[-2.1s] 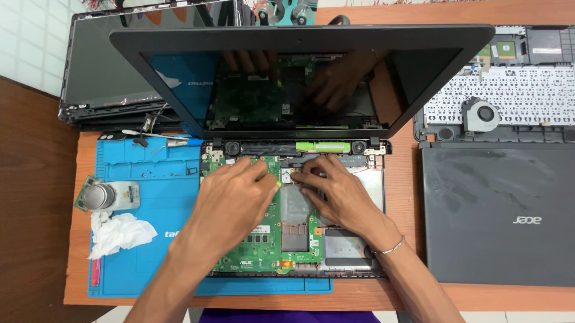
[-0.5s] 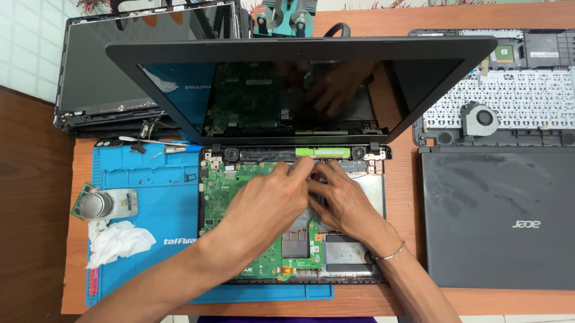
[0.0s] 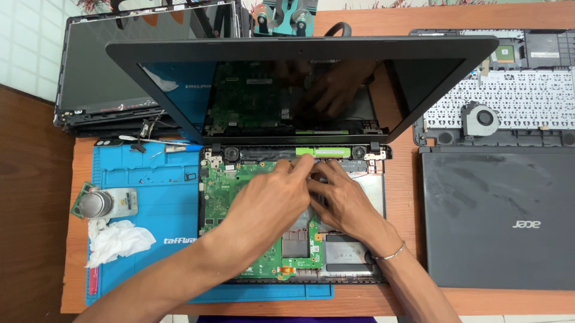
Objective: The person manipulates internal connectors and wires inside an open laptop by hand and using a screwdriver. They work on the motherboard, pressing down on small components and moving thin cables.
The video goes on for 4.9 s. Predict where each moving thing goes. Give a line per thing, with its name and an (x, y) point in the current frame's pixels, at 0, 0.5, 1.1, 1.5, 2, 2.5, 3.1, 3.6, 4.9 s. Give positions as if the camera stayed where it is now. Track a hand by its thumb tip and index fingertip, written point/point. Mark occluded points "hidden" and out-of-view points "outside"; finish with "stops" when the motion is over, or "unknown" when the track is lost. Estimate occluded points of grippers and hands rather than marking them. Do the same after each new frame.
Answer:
left hand: (278, 197)/(282, 181) (275, 198)/(276, 187) (279, 199)/(278, 190) (282, 198)/(281, 191) (278, 201)/(283, 191) (279, 203)/(283, 192) (270, 191)/(269, 186) (271, 192)/(277, 181) (269, 193)/(270, 186)

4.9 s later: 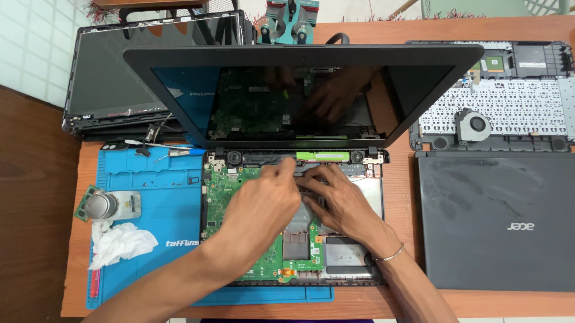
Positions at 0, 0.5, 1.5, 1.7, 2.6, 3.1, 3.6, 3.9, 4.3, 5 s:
lime-green precision screwdriver: hidden hidden (282, 194) (277, 194) (273, 192) (273, 192) (271, 194) (272, 197) (268, 199) (261, 211)
left hand: (269, 195)/(270, 188) (267, 201)/(277, 187) (255, 201)/(265, 190) (252, 203)/(262, 194) (266, 197)/(261, 193) (268, 195)/(262, 191) (263, 197)/(258, 193) (267, 206)/(260, 201) (266, 208)/(254, 206) (256, 219)/(247, 217)
right hand: (309, 203)/(302, 186) (308, 202)/(303, 187) (303, 203)/(295, 184) (302, 203)/(295, 183) (304, 202)/(295, 186) (302, 202)/(294, 187) (302, 201)/(294, 185) (302, 202)/(294, 185) (302, 202)/(294, 185) (297, 199)/(300, 185)

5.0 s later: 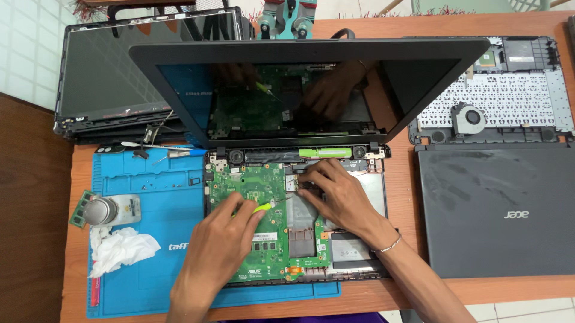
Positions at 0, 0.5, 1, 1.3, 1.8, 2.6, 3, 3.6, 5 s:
lime-green precision screwdriver: (266, 206) (262, 202) (259, 197) (260, 198) (263, 199) (257, 199) (257, 199) (255, 199) (142, 236)
left hand: (261, 215)/(252, 213) (255, 209)/(250, 206) (252, 204)/(248, 201) (254, 204)/(249, 200) (258, 205)/(253, 201) (252, 205)/(248, 202) (252, 205)/(247, 202) (249, 205)/(246, 202) (143, 243)/(137, 244)
right hand: (301, 193)/(304, 180) (303, 195)/(307, 188) (302, 204)/(300, 190) (303, 202)/(301, 188) (301, 201)/(300, 194) (296, 196)/(301, 191) (300, 194)/(298, 189) (301, 195)/(302, 189) (166, 184)/(156, 180)

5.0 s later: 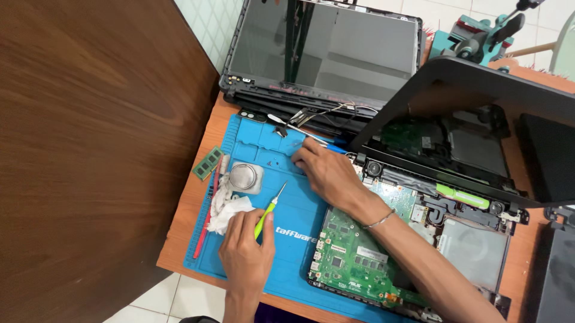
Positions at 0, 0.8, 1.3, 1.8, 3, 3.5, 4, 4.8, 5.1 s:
lime-green precision screwdriver: (270, 209) (263, 210) (261, 211) (267, 215) (369, 249) (389, 250) (399, 226) stops
left hand: (270, 217)/(263, 216) (263, 217)/(257, 215) (262, 218)/(255, 216) (266, 224)/(258, 218) (362, 252)/(360, 243) (382, 255)/(380, 245) (392, 232)/(391, 223) (397, 232)/(395, 223) (392, 232)/(390, 221)
right hand: (304, 168)/(298, 161) (285, 168)/(280, 163) (277, 165)/(280, 158) (308, 186)/(310, 183) (406, 244)/(418, 236) (418, 245)/(426, 240) (436, 243)/(439, 224) (431, 230)/(439, 213) (431, 231)/(437, 212)

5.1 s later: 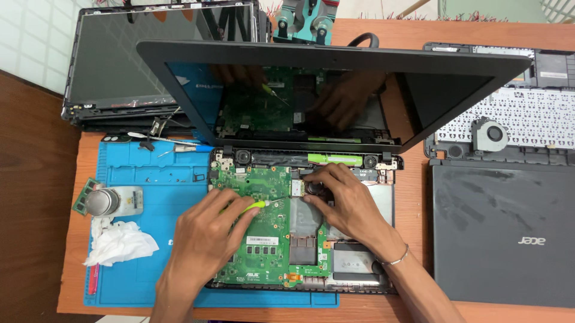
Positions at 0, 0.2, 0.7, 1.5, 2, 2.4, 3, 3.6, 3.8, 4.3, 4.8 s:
lime-green precision screwdriver: (259, 205) (260, 204) (265, 200) (276, 196) (281, 197) (279, 195) hidden hidden hidden hidden hidden
left hand: (253, 213)/(249, 203) (254, 213)/(250, 203) (260, 207)/(257, 200) (272, 206)/(266, 198) (280, 207)/(271, 202) (268, 211)/(283, 199) (289, 206)/(293, 191) (283, 202)/(275, 201) (292, 210)/(294, 203) (287, 209)/(291, 196) (281, 207)/(286, 194)
right hand: (305, 200)/(308, 180) (304, 199)/(307, 181) (305, 201)/(305, 183) (305, 198)/(304, 184) (308, 200)/(304, 184) (309, 200)/(304, 184) (313, 203)/(310, 186) stops

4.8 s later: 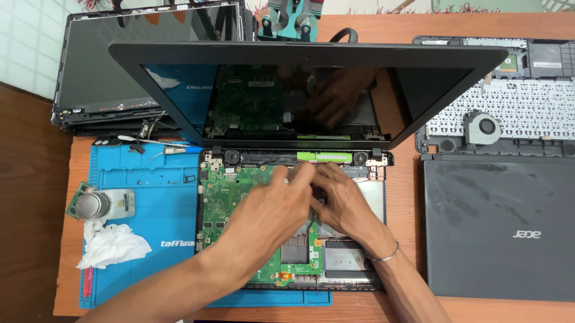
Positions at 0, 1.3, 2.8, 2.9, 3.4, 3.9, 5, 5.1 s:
lime-green precision screwdriver: hidden (282, 194) (153, 233) (150, 234) (144, 229) (149, 225) stops
left hand: (270, 206)/(274, 193) (243, 211)/(263, 192) (148, 242)/(146, 236) (145, 242)/(143, 238) (142, 235)/(141, 232) (147, 232)/(145, 229) stops
right hand: (308, 202)/(305, 182) (298, 200)/(298, 180) (186, 220)/(189, 208) (186, 209)/(190, 200) (173, 179)/(170, 175) (171, 181)/(167, 172) (172, 186)/(163, 167) (170, 183)/(162, 172)

